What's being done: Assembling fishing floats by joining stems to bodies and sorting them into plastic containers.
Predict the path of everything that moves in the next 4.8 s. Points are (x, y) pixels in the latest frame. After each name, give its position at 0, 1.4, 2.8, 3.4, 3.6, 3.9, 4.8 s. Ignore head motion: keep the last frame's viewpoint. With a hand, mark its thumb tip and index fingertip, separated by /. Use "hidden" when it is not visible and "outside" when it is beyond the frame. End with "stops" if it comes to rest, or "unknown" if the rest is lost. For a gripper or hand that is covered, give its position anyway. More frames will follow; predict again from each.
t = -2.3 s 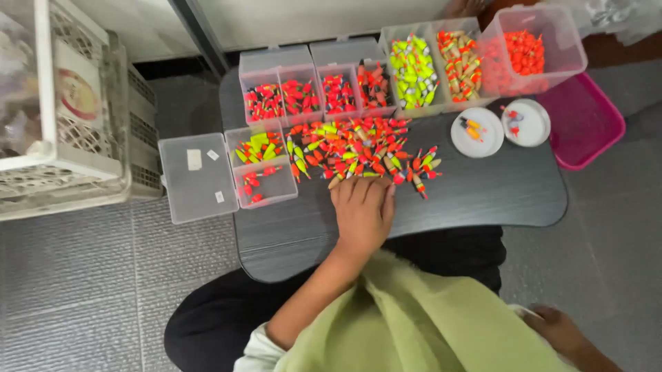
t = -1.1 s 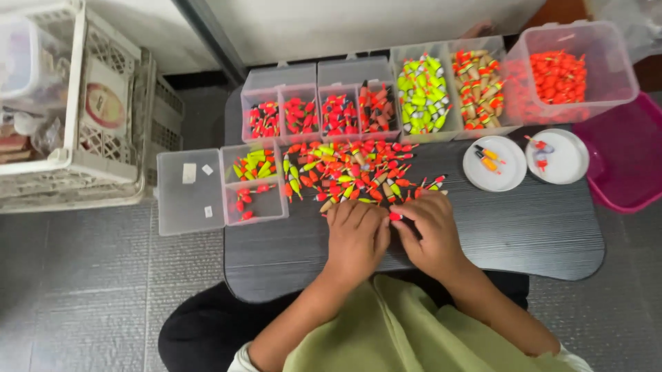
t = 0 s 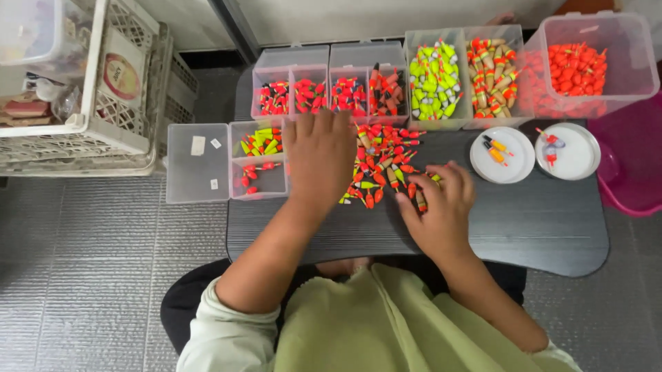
yellow and white float: hidden (395, 174) (395, 174) (395, 176) (385, 179) (375, 201) (367, 196)
left hand: (348, 133)/(344, 121) (379, 208)/(379, 206) (367, 205)/(365, 189) (368, 205)/(367, 197) (368, 201)/(365, 195) (365, 202)/(371, 204) (360, 202)/(364, 195)
right hand: (399, 193)/(412, 178) (389, 211)/(389, 211) (429, 175)/(431, 175) (391, 184)/(397, 171) (383, 185)/(384, 173) (375, 205)/(372, 194) (378, 198)/(375, 197)

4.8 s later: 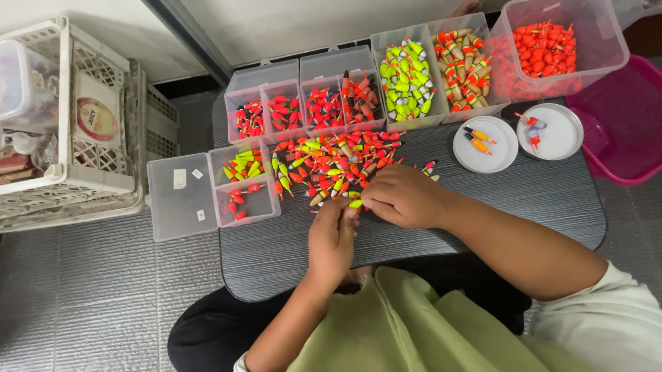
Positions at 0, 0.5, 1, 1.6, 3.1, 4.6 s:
orange float: hidden hidden hidden hidden (364, 203) (371, 191)
right hand: (366, 204)/(364, 203) (365, 207)/(363, 204) (365, 207)/(361, 203) (369, 205)/(366, 205) (361, 208)/(356, 198) (366, 198)/(361, 182)

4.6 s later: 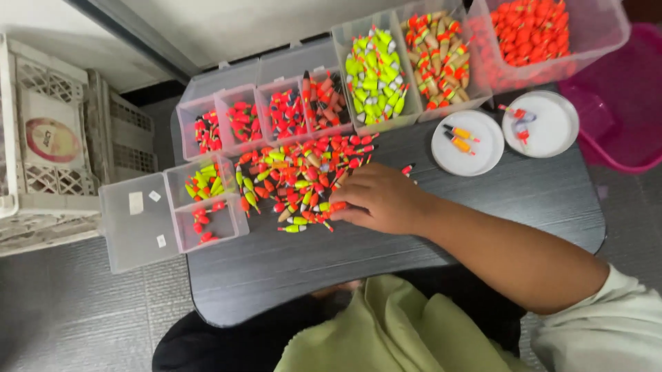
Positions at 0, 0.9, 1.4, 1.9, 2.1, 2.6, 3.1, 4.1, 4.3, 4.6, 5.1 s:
orange float: (337, 207) (340, 199) (338, 198) (336, 198) (333, 201) (333, 207) (335, 211) (381, 133) hidden hidden hidden
orange float: hidden hidden hidden hidden hidden hidden hidden (366, 180) (366, 180) (366, 180) (341, 202)
right hand: (332, 214)/(325, 197) (333, 209)/(336, 192) (332, 209)/(338, 193) (330, 208)/(333, 192) (329, 209)/(323, 195) (332, 214)/(326, 204) (329, 217)/(325, 204) (375, 144)/(394, 136) (496, 46)/outside (372, 169)/(372, 165) (346, 209)/(339, 199)

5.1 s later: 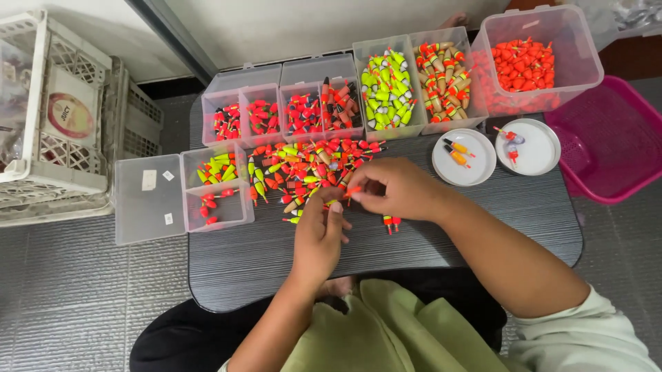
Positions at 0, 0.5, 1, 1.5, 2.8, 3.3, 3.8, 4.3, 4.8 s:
orange float: (354, 191) (350, 200) (345, 201) (348, 201) hidden hidden hidden hidden hidden
left hand: (333, 204)/(341, 193) (341, 208)/(350, 209) (342, 210)/(347, 207) (339, 206)/(346, 209) (340, 208)/(332, 188) (345, 210)/(336, 188) (347, 210)/(343, 192) (339, 208)/(343, 205) (337, 208)/(342, 204)
right hand: (356, 199)/(351, 189) (351, 210)/(346, 198) (346, 198)/(347, 197) (347, 195)/(357, 199) (358, 182)/(361, 179) (425, 134)/(424, 126) (384, 175)/(384, 167) (352, 209)/(344, 198) (346, 206)/(343, 197)

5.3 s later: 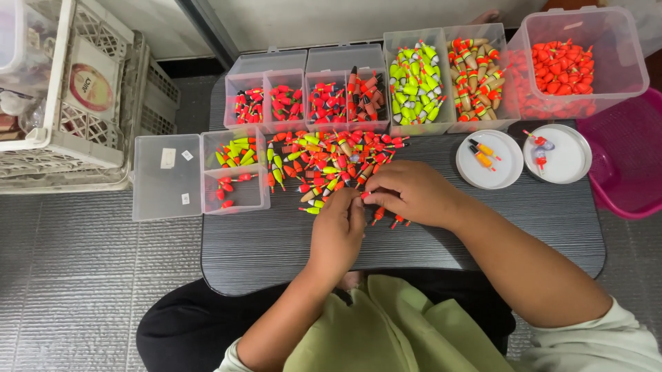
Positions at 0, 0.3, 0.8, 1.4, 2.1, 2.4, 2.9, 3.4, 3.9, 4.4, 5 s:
small red float: hidden hidden hidden (397, 144) (394, 146) (368, 176) (369, 178) stops
left hand: (355, 202)/(359, 198) (355, 203)/(360, 200) (355, 203)/(361, 202) (271, 155)/(267, 154) (364, 181)/(361, 165) (362, 183)/(361, 173) (360, 185)/(362, 179) (361, 188)/(361, 181) (364, 190)/(363, 183) stops
right hand: (367, 198)/(364, 192) (365, 201)/(362, 192) (367, 200)/(363, 191) (399, 154)/(400, 138) (394, 158)/(402, 150) (378, 178)/(374, 166) (377, 178)/(373, 170) (373, 182)/(370, 171) (373, 184)/(371, 175) (374, 185)/(371, 174) (377, 183)/(377, 177)

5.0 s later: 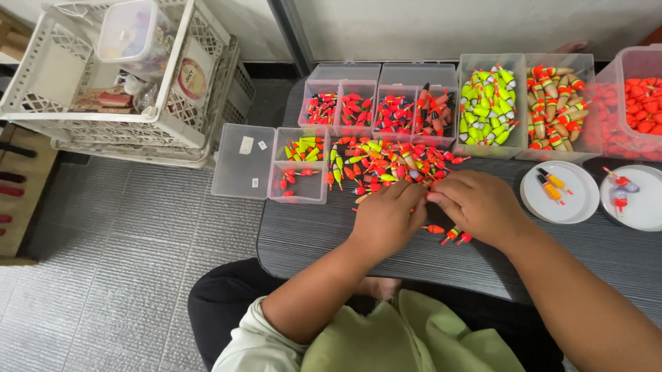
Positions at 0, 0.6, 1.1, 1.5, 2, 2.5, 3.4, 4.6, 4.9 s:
left hand: (422, 202)/(421, 196) (356, 154)/(359, 150) (403, 173)/(402, 163) (420, 194)/(416, 185) (418, 195)/(418, 188) (418, 193)/(421, 187) (421, 192)/(425, 185) (418, 188)/(424, 183) (425, 188)/(422, 177)
right hand: (434, 196)/(434, 190) (440, 189)/(441, 178) (429, 205)/(430, 193) (433, 195)/(430, 180) (432, 192)/(437, 181) (432, 192)/(435, 185) (436, 190)/(438, 188) (440, 194)/(444, 183) (440, 186)/(439, 177)

